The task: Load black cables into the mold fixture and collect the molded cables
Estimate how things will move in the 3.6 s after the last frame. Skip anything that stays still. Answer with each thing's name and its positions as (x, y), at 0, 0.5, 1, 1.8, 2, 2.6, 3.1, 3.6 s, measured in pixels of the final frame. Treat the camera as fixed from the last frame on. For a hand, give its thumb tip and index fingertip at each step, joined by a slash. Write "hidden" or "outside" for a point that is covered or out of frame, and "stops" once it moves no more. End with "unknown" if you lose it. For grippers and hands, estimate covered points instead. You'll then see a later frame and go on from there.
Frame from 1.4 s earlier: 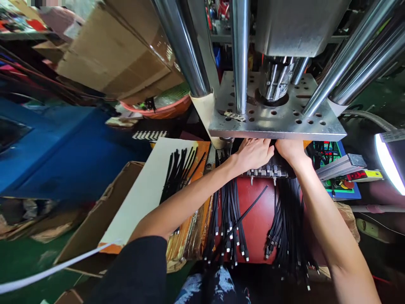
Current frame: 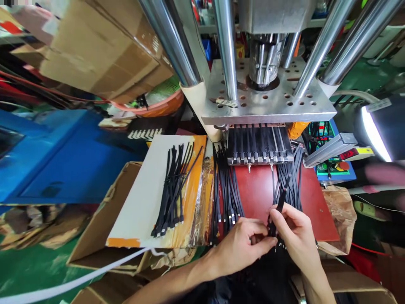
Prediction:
pair of flat black cables: (278, 211) (271, 218) (263, 194) (279, 139) (278, 139) (282, 138) hidden hidden
left hand: (276, 239)/(266, 248) (279, 201)/(277, 208) (271, 162)/(269, 172) (273, 165)/(280, 154) (276, 165)/(280, 158) (284, 171)/(284, 153) (281, 139)/(277, 129) (268, 153)/(275, 145)
right hand: (272, 214)/(270, 224) (273, 221)/(265, 218) (260, 220)/(267, 233) (275, 132)/(282, 140) (274, 136)/(281, 143) (285, 136)/(282, 132) (285, 131)/(277, 125) (294, 138)/(282, 123)

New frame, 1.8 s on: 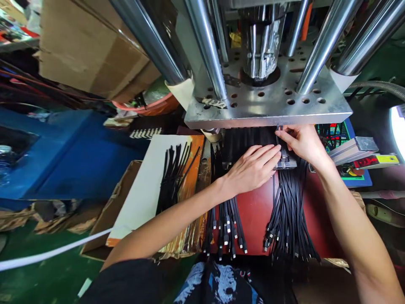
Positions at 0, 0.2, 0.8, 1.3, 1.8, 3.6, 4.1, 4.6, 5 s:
left hand: (272, 171)/(281, 159) (275, 172)/(281, 163) (285, 179)/(286, 158) (283, 141)/(279, 129) (266, 159)/(275, 150) unknown
right hand: (276, 134)/(284, 143) (275, 139)/(283, 146) (288, 139)/(284, 133) (288, 132)/(279, 125) (298, 141)/(285, 122) unknown

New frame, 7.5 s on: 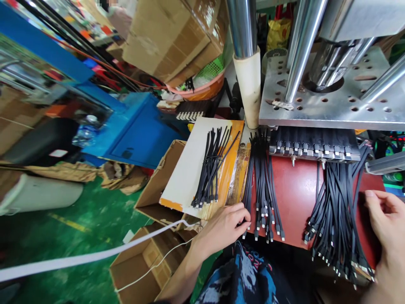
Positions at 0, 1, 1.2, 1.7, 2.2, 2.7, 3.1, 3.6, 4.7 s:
left hand: (247, 222)/(248, 225) (249, 245)/(251, 217) (247, 238)/(250, 216) (250, 233)/(251, 220) (255, 236)/(253, 215) (259, 237)/(257, 212) (263, 233)/(257, 222) (251, 214)/(250, 206) (252, 194)/(254, 198)
right hand: (368, 196)/(368, 196) (368, 194)/(367, 194) (368, 195)/(368, 194) (369, 196)/(369, 194) (369, 195)/(369, 194) (368, 195)/(369, 194) (369, 195)/(369, 195) (366, 194)/(363, 195) (368, 189)/(364, 188)

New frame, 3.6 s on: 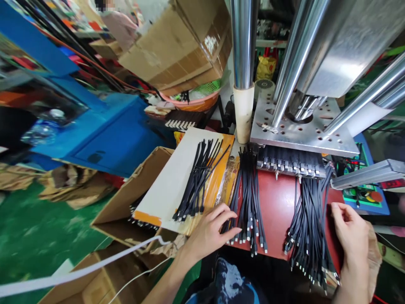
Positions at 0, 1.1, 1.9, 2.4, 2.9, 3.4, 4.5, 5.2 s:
bunch of molded black cables: (286, 160) (286, 160) (286, 160) (279, 153) (278, 156) (280, 288) (234, 233) (189, 182)
left hand: (237, 227)/(237, 219) (239, 206)/(241, 210) (239, 206)/(241, 211) (250, 218)/(253, 217) (241, 229)/(246, 228) (265, 285)/(300, 255) (213, 277)/(222, 273) (226, 223)/(232, 208)
right hand: (334, 207)/(332, 208) (335, 202)/(333, 202) (295, 129)/(290, 126) (296, 143)/(299, 139) (305, 145)/(303, 142) (327, 240)/(316, 230) (230, 212)/(233, 211) (308, 173)/(313, 161)

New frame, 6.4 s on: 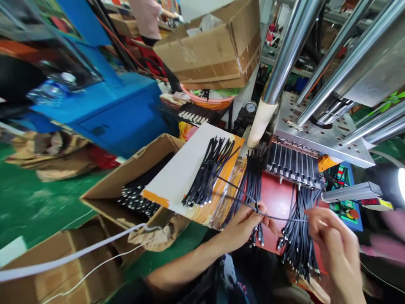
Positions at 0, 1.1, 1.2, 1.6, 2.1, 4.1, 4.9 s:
few molded black cables: (261, 211) (232, 204) (233, 203) (225, 189) (204, 175) hidden hidden
pair of flat black cables: hidden hidden hidden hidden hidden (289, 228) (283, 217)
left hand: (269, 208)/(266, 223) (224, 225)/(236, 238) (225, 227)/(234, 244) (211, 215)/(219, 223) (196, 202)/(188, 185) (294, 237)/(290, 257) (299, 200)/(299, 207)
right hand: (311, 229)/(299, 221) (229, 183)/(233, 193) (230, 184)/(235, 193) (221, 165)/(225, 173) (261, 239)/(269, 240) unknown

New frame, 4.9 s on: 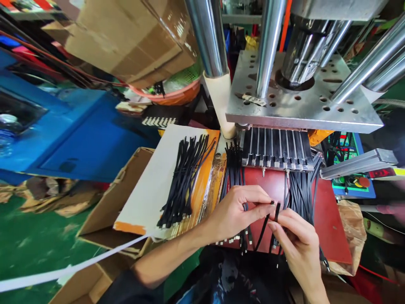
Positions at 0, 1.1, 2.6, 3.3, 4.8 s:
pair of flat black cables: (268, 224) (251, 145) stops
left hand: (278, 207)/(280, 215) (243, 160)/(252, 151) (250, 147)/(250, 143) (234, 199)/(231, 205) (271, 220)/(271, 221)
right hand: (270, 224)/(267, 227) (246, 139)/(257, 150) (275, 150)/(271, 144) (295, 214)/(297, 221) (266, 245)/(263, 250)

